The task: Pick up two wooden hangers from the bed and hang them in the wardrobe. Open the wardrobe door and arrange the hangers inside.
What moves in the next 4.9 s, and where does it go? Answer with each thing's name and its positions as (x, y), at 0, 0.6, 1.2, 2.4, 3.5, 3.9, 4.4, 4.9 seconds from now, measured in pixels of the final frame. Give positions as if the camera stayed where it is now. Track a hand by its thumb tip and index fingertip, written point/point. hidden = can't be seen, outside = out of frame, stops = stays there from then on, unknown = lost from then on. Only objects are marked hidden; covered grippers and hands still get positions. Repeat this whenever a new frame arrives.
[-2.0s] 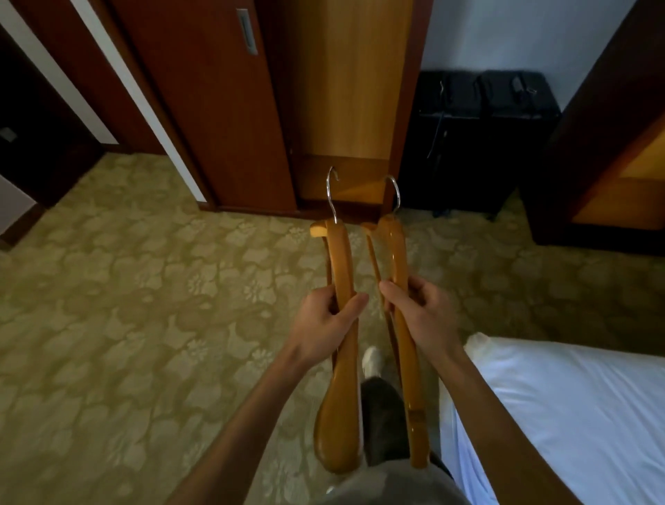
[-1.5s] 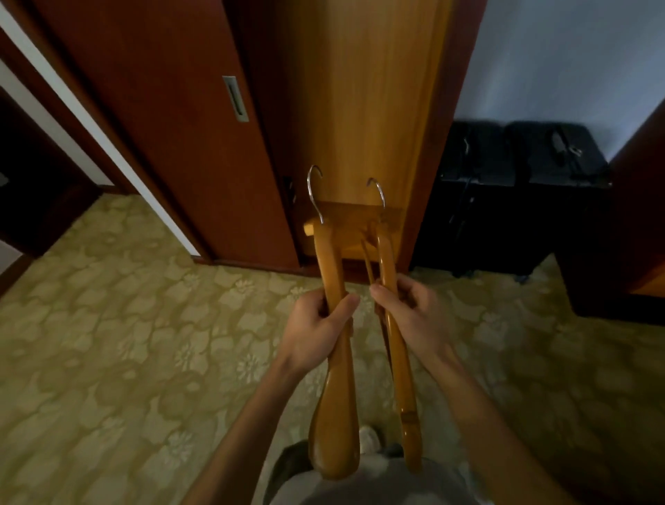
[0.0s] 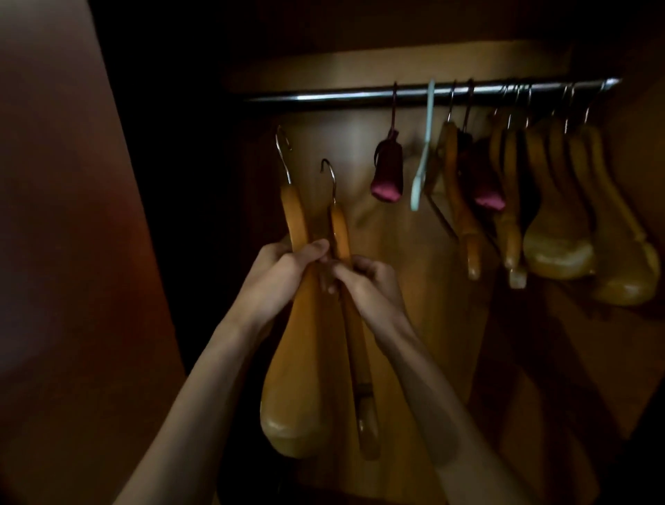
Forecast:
wide-shouldered wooden hanger: (301, 302) (314, 197) (347, 191) (379, 209) hidden hidden hidden hidden
slim notched wooden hanger: (349, 307) (356, 199) (381, 191) (401, 195) hidden hidden hidden hidden
dark red sliding wardrobe door: (73, 302) (73, 302) (73, 302) (73, 302) (87, 385) (97, 376) (141, 375) (197, 371)
left hand: (326, 240)/(332, 273) (341, 167)/(341, 190) (370, 166)/(373, 181) (358, 275)/(364, 278) (209, 498)/(230, 483) (203, 504)/(229, 499) outside outside
right hand: (326, 260)/(322, 269) (346, 163)/(340, 167) (368, 156)/(366, 169) (406, 277)/(395, 280) (199, 496)/(227, 504) (191, 501)/outside outside outside

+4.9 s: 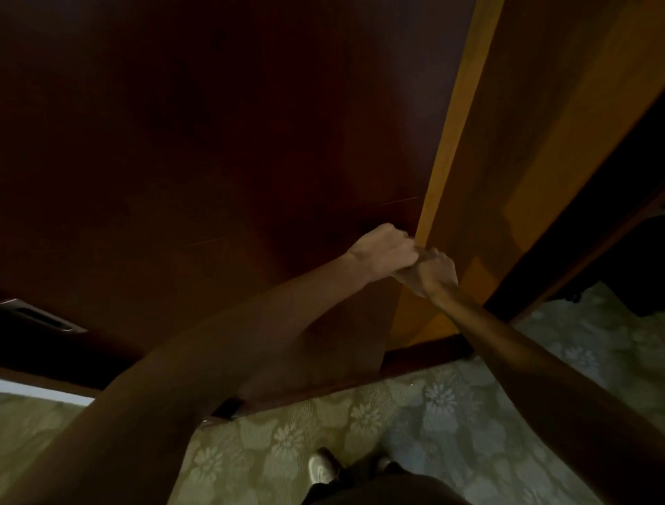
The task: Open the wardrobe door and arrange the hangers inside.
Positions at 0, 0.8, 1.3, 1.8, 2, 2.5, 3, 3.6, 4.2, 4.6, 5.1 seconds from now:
dark red sliding wardrobe door: (255, 182) (270, 213) stops
dark red sliding wardrobe door: hidden outside outside (6, 243) (25, 242) (102, 226) (173, 202) (247, 191) (293, 184) (317, 184) (315, 168)
left hand: (398, 257)/(406, 256) (62, 329)/(52, 320) (30, 318)/(22, 325) (44, 308)/(34, 319) (63, 307)/(49, 316) (136, 288)/(120, 302) (200, 274)/(177, 284) (265, 260)/(247, 273) (303, 265)/(297, 267) (313, 259)/(312, 250) (297, 241)/(301, 232)
right hand: (386, 259)/(410, 270) (131, 336)/(147, 337) (58, 321)/(86, 335) (82, 310)/(100, 333) (98, 308)/(116, 333) (154, 295)/(179, 319) (226, 280)/(250, 305) (288, 266)/(312, 291) (313, 265)/(341, 283) (318, 264)/(345, 285) (305, 247)/(326, 274)

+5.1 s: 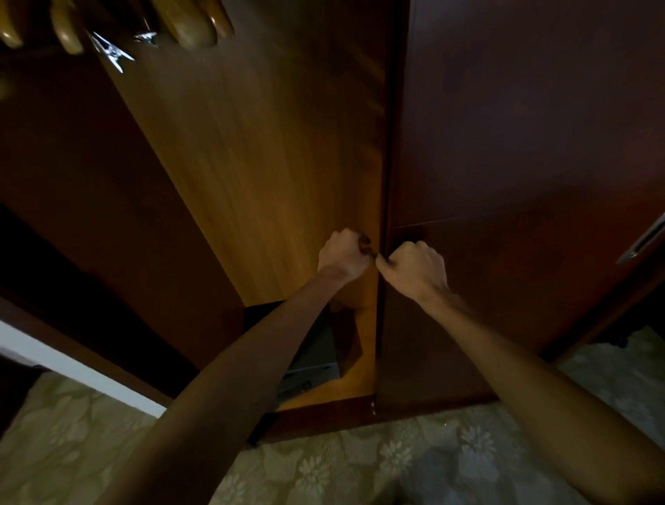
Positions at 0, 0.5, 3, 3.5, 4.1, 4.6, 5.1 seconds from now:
burgundy padded satin hanger: hidden outside (279, 185) (228, 230) (284, 236) (271, 239) (332, 193)
burgundy padded satin hanger: hidden outside (297, 189) (235, 251) (269, 250) (258, 249) (303, 190)
left hand: (367, 251)/(369, 244) (229, 31)/(237, 30) (307, 172)/(293, 174) (224, 260)/(247, 232) (227, 223)/(206, 194) (251, 227)/(256, 244) (301, 161)/(284, 174)
right hand: (378, 256)/(398, 281) (311, 103)/(315, 98) (283, 228)/(293, 175) (274, 247)/(268, 198) (257, 261)/(268, 261) (253, 239)/(247, 243) (306, 170)/(311, 173)

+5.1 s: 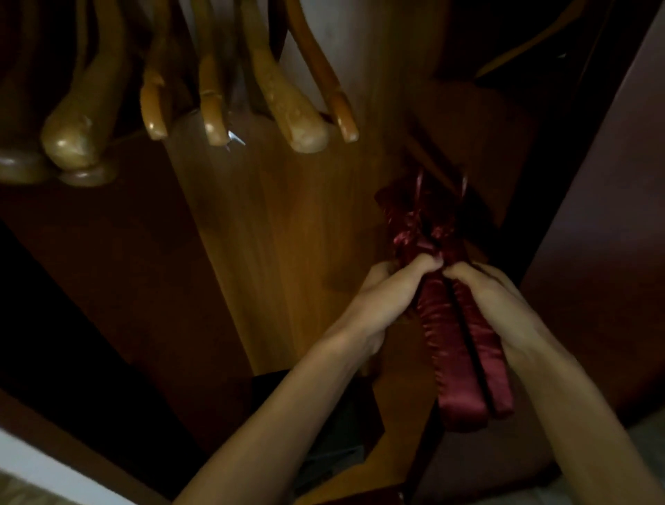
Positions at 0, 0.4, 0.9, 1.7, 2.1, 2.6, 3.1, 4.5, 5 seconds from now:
burgundy padded satin hanger: (465, 292) (484, 133) outside (414, 24) (433, 6) stops
burgundy padded satin hanger: (431, 286) (435, 120) outside (378, 20) (375, 16) (371, 12) stops
pale worn wide wooden hanger: (275, 78) (275, 78) (275, 78) (275, 78) (275, 78) (262, 80) (280, 62) hidden hidden
reddish-brown wooden hanger: (317, 62) (317, 62) (317, 62) (317, 62) (317, 62) (293, 61) (305, 45) hidden (333, 302)
left hand: (446, 261)/(427, 274) (439, 54)/(439, 80) outside outside/(354, 10) outside outside/(271, 44) outside/(299, 29) unknown
right hand: (438, 267)/(429, 265) (456, 86)/(436, 103) outside outside/(405, 3) outside (254, 78)/(285, 37) (256, 66)/(297, 10) unknown

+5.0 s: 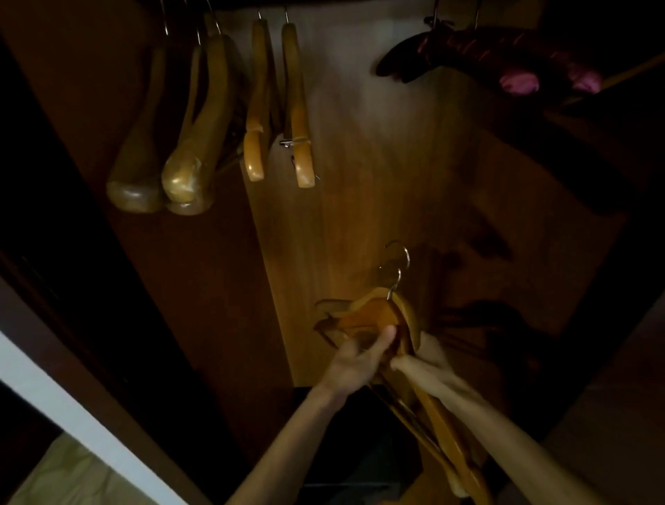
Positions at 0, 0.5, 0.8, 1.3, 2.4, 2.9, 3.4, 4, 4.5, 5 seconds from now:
pale worn wide wooden hanger: hidden (464, 302) (459, 224) (429, 90) (402, 115) (388, 109) stops
reddish-brown wooden hanger: (390, 338) (422, 311) (435, 218) (379, 89) (355, 104) (359, 93) stops
wooden hanger with metal clips: (297, 102) (297, 102) (297, 102) (297, 102) (297, 102) (297, 102) (284, 103) (297, 89) (307, 145) (311, 283)
slim honey-colored wooden hanger: (258, 99) (258, 99) (258, 99) (258, 99) (258, 99) (258, 99) (254, 90) (270, 70) (283, 131) (293, 293)
left hand: (393, 330)/(400, 343) (427, 239)/(419, 247) (437, 144)/(416, 154) (389, 34)/(386, 55) (362, 49)/(368, 76) (303, 33)/(287, 38) (295, 52)/(274, 73) (291, 32)/(294, 68) unknown

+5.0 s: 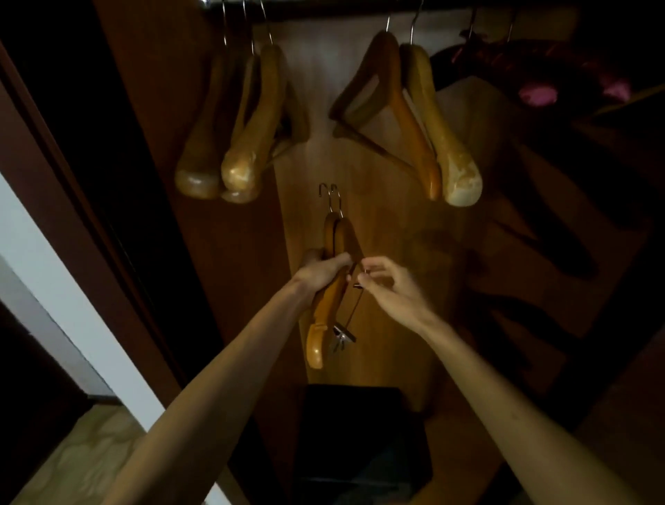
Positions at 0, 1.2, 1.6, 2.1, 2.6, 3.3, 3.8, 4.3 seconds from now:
wooden hanger with metal clips: (339, 276) (387, 333) (365, 340) (339, 260) (326, 159) (317, 91) (320, 104) (323, 116)
slim honey-colored wooden hanger: (325, 281) (394, 326) (383, 342) (378, 267) (361, 172) (362, 93) (352, 105) (344, 108)
left hand: (354, 258)/(351, 260) (362, 305)/(359, 317) (368, 315)/(365, 308) (351, 219)/(352, 228) (335, 126)/(335, 136) (323, 41)/(327, 59) unknown
right hand: (358, 275)/(360, 261) (353, 293)/(362, 302) (353, 292)/(348, 291) (350, 219)/(348, 212) (334, 122)/(339, 134) (340, 48)/(337, 68) (328, 62)/(344, 71) (330, 120)/(343, 119)

